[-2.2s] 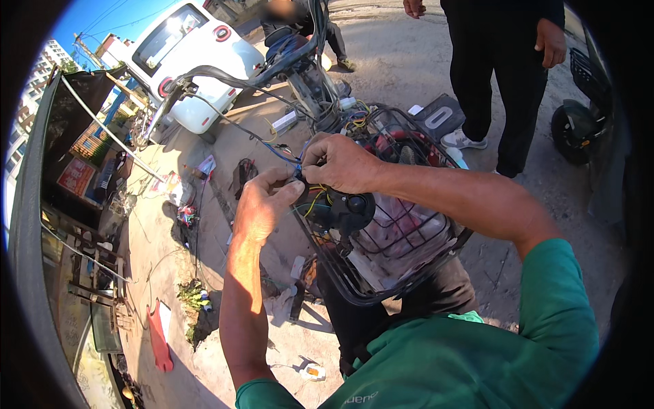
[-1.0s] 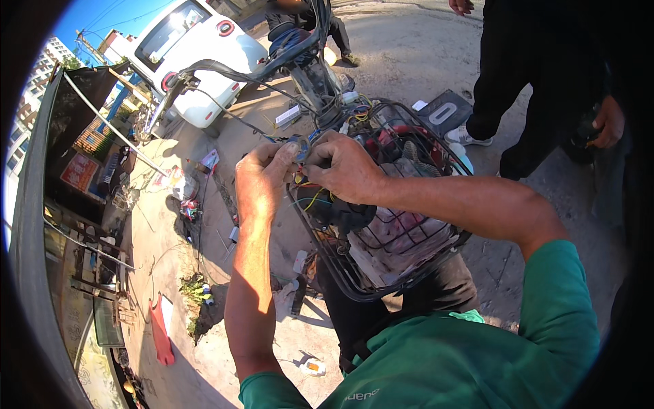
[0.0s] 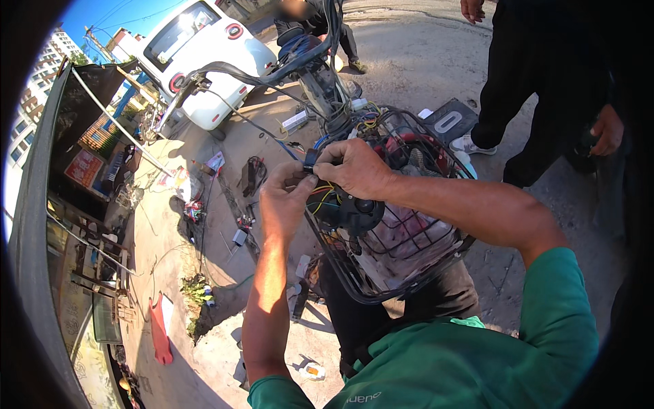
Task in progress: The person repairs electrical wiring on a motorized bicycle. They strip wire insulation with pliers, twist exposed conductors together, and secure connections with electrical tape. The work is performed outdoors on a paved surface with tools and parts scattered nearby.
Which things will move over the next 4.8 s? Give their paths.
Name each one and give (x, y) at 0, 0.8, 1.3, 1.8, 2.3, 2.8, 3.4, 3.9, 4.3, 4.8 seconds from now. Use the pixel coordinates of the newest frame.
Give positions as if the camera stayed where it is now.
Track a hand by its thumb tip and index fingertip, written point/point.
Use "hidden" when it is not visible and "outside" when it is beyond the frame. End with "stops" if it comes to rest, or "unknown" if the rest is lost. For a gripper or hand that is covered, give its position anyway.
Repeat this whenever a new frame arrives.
black electrical tape roll: (311, 160) (298, 184) (307, 179) (304, 186) (306, 187) (304, 197) stops
left hand: (311, 177)/(306, 169) (309, 183)/(301, 178) (311, 194)/(300, 186) (315, 198)/(303, 193) (318, 196)/(305, 191) (308, 207)/(298, 203) (313, 200)/(300, 197) (315, 202)/(306, 203) (316, 205)/(307, 205) (311, 207)/(301, 205)
right hand: (318, 173)/(321, 172) (321, 168)/(317, 159) (322, 173)/(319, 163) (317, 173)/(320, 169) (316, 176)/(319, 170) (311, 184)/(310, 179) stops

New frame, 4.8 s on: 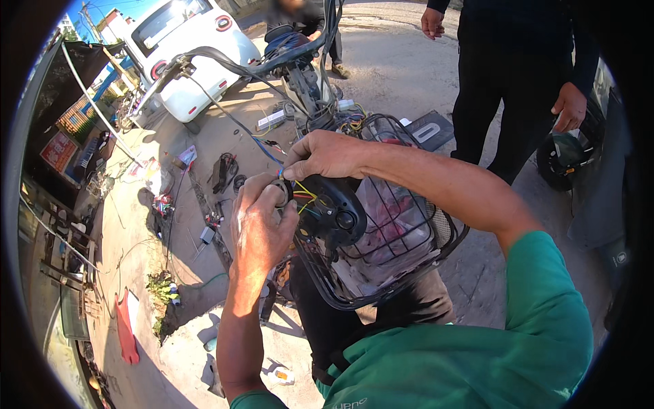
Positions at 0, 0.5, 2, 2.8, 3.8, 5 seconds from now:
black electrical tape roll: (281, 193) (290, 191) (288, 190) (289, 169) (287, 170) (270, 179)
left hand: (288, 207)/(279, 204) (296, 206)/(290, 195) (291, 168)/(287, 166) (282, 167)/(279, 155) (277, 160)/(277, 152) (285, 183)/(281, 174)
right hand: (288, 179)/(289, 177) (290, 169)/(290, 172) (301, 189)/(294, 171) (306, 173)/(300, 162) (298, 173)/(297, 159) (294, 180)/(299, 167)

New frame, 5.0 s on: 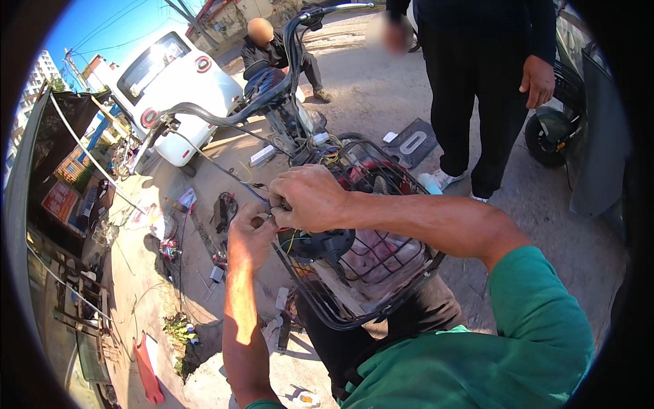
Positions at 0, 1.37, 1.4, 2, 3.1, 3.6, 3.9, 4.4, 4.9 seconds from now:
black electrical tape roll: (262, 219) (267, 233) (267, 233) (262, 236) (280, 231) (363, 276) (359, 281) (363, 279) (348, 274)
black headlight and ignition housing with colored wires: (320, 242) (322, 238) (322, 238) (322, 241) (327, 243) (316, 231) stops
left hand: (276, 221)/(271, 213) (276, 242)/(268, 237) (277, 241)/(269, 235) (277, 234)/(262, 230) (287, 226)/(276, 225) (373, 273)/(361, 266) (370, 278)/(357, 272) (372, 277)/(360, 270) (363, 268)/(349, 262)
right hand: (281, 218)/(285, 206) (279, 222)/(284, 212) (280, 222)/(285, 212) (283, 221)/(282, 215) (279, 216)/(282, 211) (278, 204)/(277, 198) (280, 209)/(282, 202) (286, 207)/(292, 202) (284, 201)/(293, 198)

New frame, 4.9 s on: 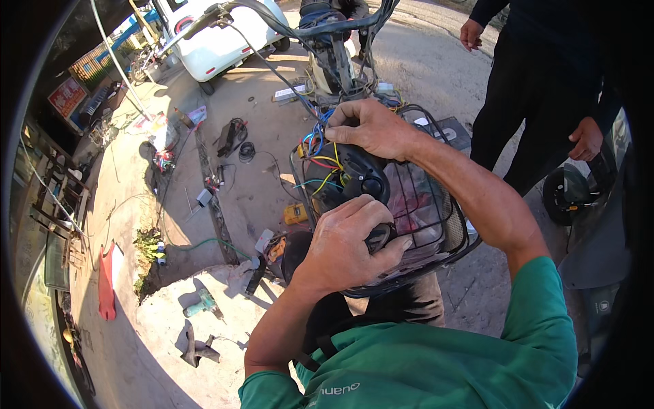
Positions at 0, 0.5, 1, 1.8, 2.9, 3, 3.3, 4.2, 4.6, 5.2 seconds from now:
black electrical tape roll: (378, 237) (271, 183) (300, 149) (297, 144) (311, 156) (308, 152) (304, 148) (297, 149) (305, 134) (289, 138)
black headlight and ignition housing with colored wires: (348, 177) (349, 165) (364, 155) (361, 144) (364, 149) (366, 150) (355, 178) (352, 168) (352, 177) (345, 172)
left hand: (396, 236)/(384, 224) (289, 171)/(292, 168) (315, 144)/(316, 127) (310, 139)/(315, 121) (328, 143)/(326, 147) (325, 138)/(326, 144) (320, 130)/(324, 138) (313, 130)/(318, 136) (322, 116)/(317, 121) (305, 127)/(299, 126)
right hand: (327, 135)/(334, 136) (339, 105)/(340, 113) (346, 96)/(346, 104) (353, 86)/(354, 92) (350, 96)/(351, 95) (352, 96)/(355, 90) (346, 105)/(346, 90) (355, 123)/(336, 112) (339, 136)/(337, 128) (339, 131)/(341, 123)

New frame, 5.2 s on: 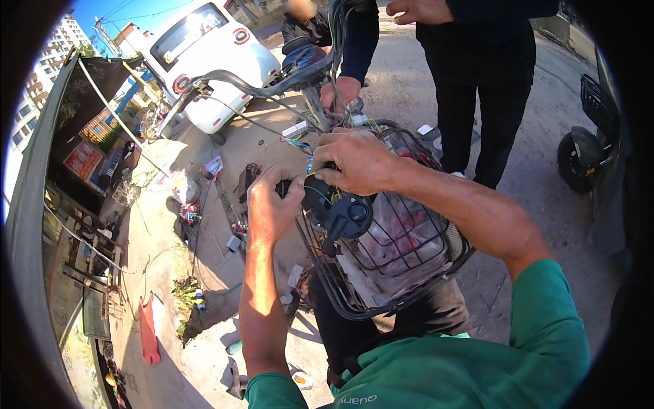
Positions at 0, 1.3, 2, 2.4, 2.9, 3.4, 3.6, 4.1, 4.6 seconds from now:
black electrical tape roll: (283, 188) hidden hidden (270, 160) (269, 160) (271, 157) (272, 156) (256, 162) hidden
black headlight and ignition housing with colored wires: (338, 209) (334, 176) (322, 185) stops
left hand: (294, 177)/(290, 175) (291, 131)/(293, 129) (287, 141)/(286, 139) (283, 150)/(281, 135) (284, 151)/(282, 143) (283, 149)/(281, 147) (284, 146)/(282, 149) (276, 151)/(273, 148) (284, 155)/(284, 149)
right hand: (325, 173)/(325, 165) (301, 132)/(308, 130) (300, 141)/(302, 135) (305, 146)/(306, 139) (306, 150)/(306, 141) stops

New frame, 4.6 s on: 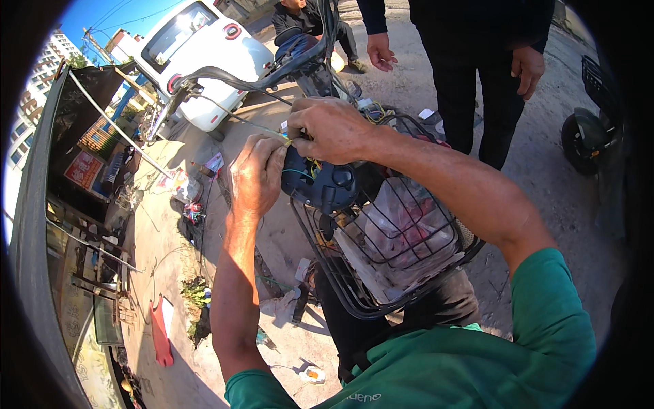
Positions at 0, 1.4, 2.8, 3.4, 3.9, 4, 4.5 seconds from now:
black headlight and ignition housing with colored wires: (321, 181) (322, 186) (335, 207) (334, 210) (339, 221) (337, 218) (338, 213)
left hand: (280, 150)/(279, 144) (279, 145)/(277, 146) (295, 170)/(298, 163) (290, 168)/(292, 169) (290, 163)/(297, 165) (291, 165)/(297, 167) (294, 163)/(300, 170)
right hand: (302, 145)/(301, 137) (298, 149)/(299, 139) (311, 174)/(310, 166) (305, 182)/(311, 172) (295, 186)/(287, 158) (298, 182)/(296, 158) (312, 182)/(318, 167)

